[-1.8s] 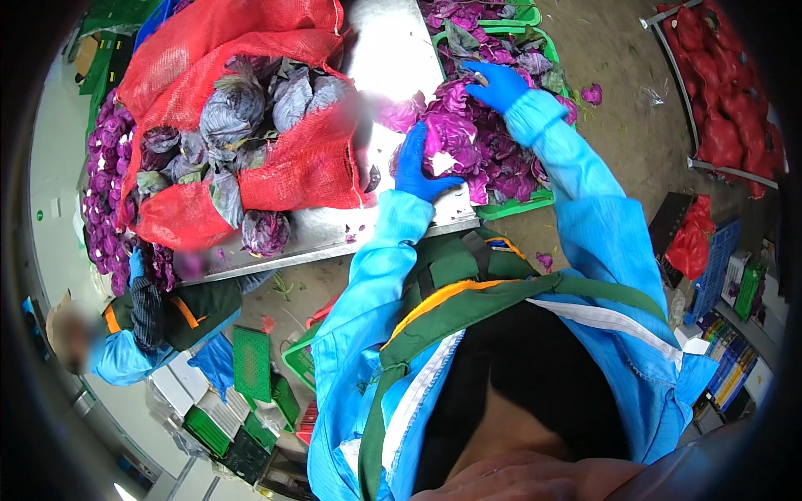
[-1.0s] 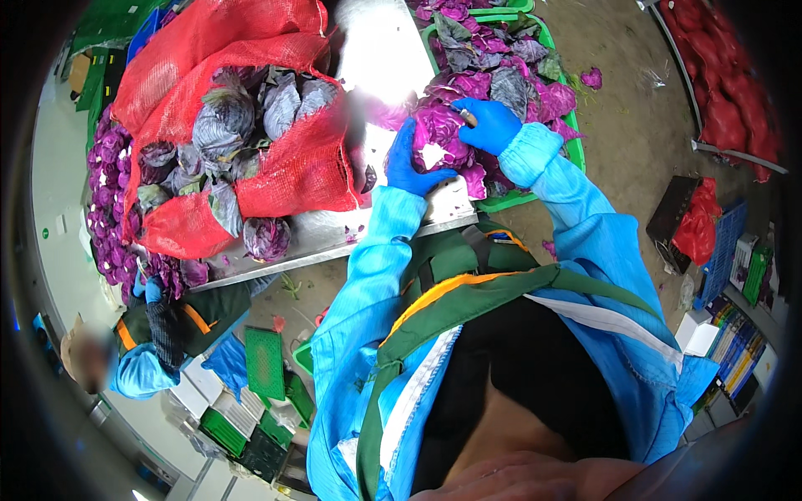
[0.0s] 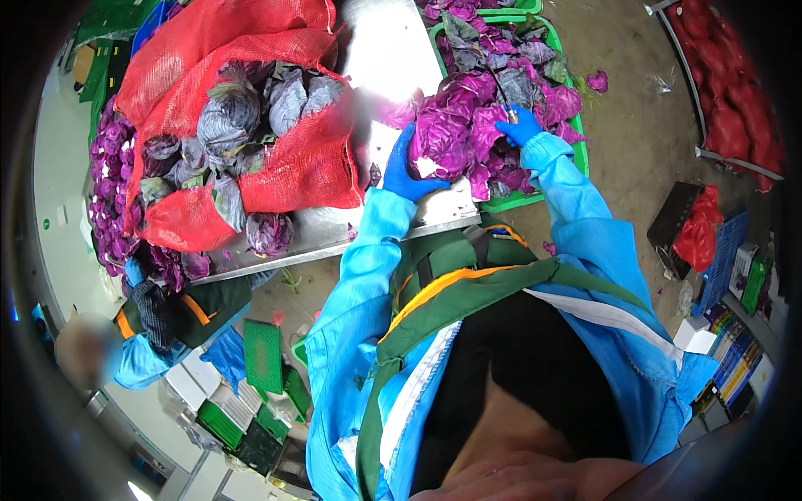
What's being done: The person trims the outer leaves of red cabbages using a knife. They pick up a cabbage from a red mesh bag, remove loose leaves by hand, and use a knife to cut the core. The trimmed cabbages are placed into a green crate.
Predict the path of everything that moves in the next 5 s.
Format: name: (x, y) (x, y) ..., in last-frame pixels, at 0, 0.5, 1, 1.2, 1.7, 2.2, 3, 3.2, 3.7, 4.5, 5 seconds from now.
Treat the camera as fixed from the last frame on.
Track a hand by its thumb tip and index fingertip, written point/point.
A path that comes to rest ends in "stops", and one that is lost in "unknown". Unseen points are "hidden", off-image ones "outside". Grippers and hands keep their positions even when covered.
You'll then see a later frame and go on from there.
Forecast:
bright purple cabbage: (441, 142) (430, 160) (427, 162) (427, 164) (423, 164) (425, 166) (426, 168) (424, 168) (423, 170) (420, 175) (399, 173)
curved knife: (504, 100) (465, 148) (461, 154) (460, 156) (461, 163) (460, 164) (460, 164) (458, 164) (463, 172) (456, 173) (439, 172)
purple cabbage leaf: (486, 129) (499, 141) stops
left hand: (449, 187)/(412, 125) (424, 163)/(410, 135) (413, 171)/(410, 146) (412, 172)/(413, 149) (394, 167)/(392, 146) (404, 171)/(407, 153) (402, 172)/(400, 158) (399, 172)/(401, 160) (390, 171)/(380, 150) (398, 159)/(358, 125) (413, 186)/(359, 162)
right hand: (493, 125)/(496, 115) (445, 163)/(447, 137) (445, 168)/(447, 140) (446, 169)/(446, 141) (450, 175)/(449, 151) (453, 174)/(447, 154) (453, 175)/(454, 147) (450, 177)/(451, 149) (457, 180)/(453, 153) (449, 184)/(450, 157) (438, 180)/(432, 156)

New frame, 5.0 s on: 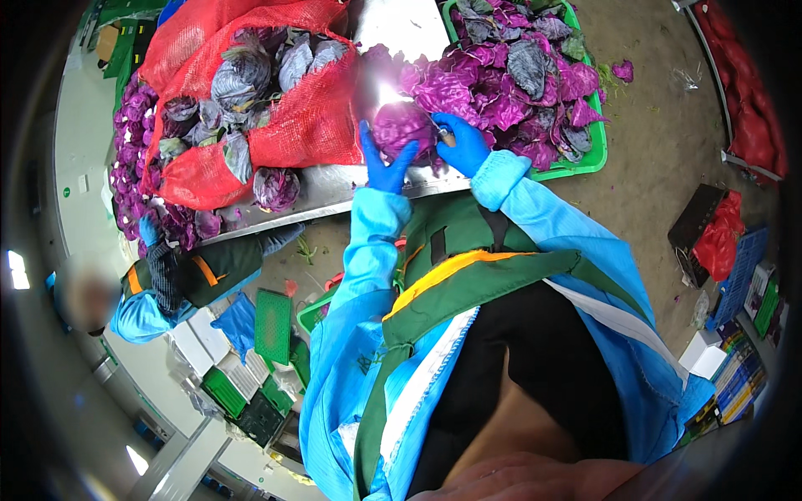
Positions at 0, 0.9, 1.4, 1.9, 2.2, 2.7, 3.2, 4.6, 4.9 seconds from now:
bright purple cabbage: (402, 133) (423, 59) (412, 48) (355, 98) (331, 147) (400, 196) (401, 212) hidden hidden
curved knife: (444, 134) (470, 64) (471, 45) (501, 76) (441, 96) (448, 142) (438, 132) (524, 126) (462, 92)
left hand: (414, 144)/(363, 122) (405, 74)/(401, 54) (407, 68)/(382, 49) (381, 97)/(381, 62) (337, 145)/(338, 113) (354, 239)/(358, 185) (382, 248)/(363, 201) (322, 267)/(310, 268) (270, 165)/(252, 162)
right hand: (443, 142)/(437, 118) (444, 107)/(464, 63) (434, 90)/(452, 72) (481, 113)/(482, 102) (431, 126)/(426, 114) (446, 184)/(431, 158) (447, 180)/(442, 171) (518, 140)/(516, 119) (452, 105)/(446, 89)

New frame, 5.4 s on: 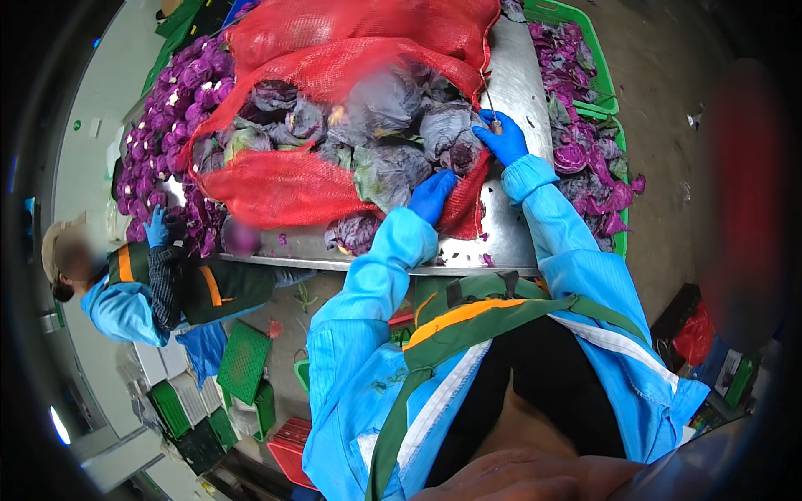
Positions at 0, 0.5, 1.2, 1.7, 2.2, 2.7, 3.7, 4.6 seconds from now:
curved knife: (490, 110) (478, 96) (551, 184) (557, 214) (558, 215) (542, 214) (525, 190) (570, 241)
dark gray-purple cabbage: (447, 129) (458, 122) (527, 216) (523, 232) (529, 203) (532, 201) (518, 208) (531, 196)
gray-green cabbage leaf: hidden hidden (521, 160) (558, 139) (558, 139) (558, 139) hidden hidden
cabbage stem end: hidden hidden hidden hidden hidden hidden (557, 179) (645, 188)
left hand: (457, 185)/(460, 180) (461, 142)/(443, 141) (532, 205)/(517, 174) (532, 252)/(487, 208) (530, 226)/(508, 171) (533, 222)/(513, 164) (515, 238)/(492, 182) (520, 176)/(494, 166)
right hand: (476, 127)/(482, 115) (475, 113)/(474, 115) (546, 203)/(542, 201) (546, 224)/(536, 213) (558, 237)/(562, 217) (544, 222)/(545, 221) (526, 215)/(530, 189) (567, 245)/(564, 240)

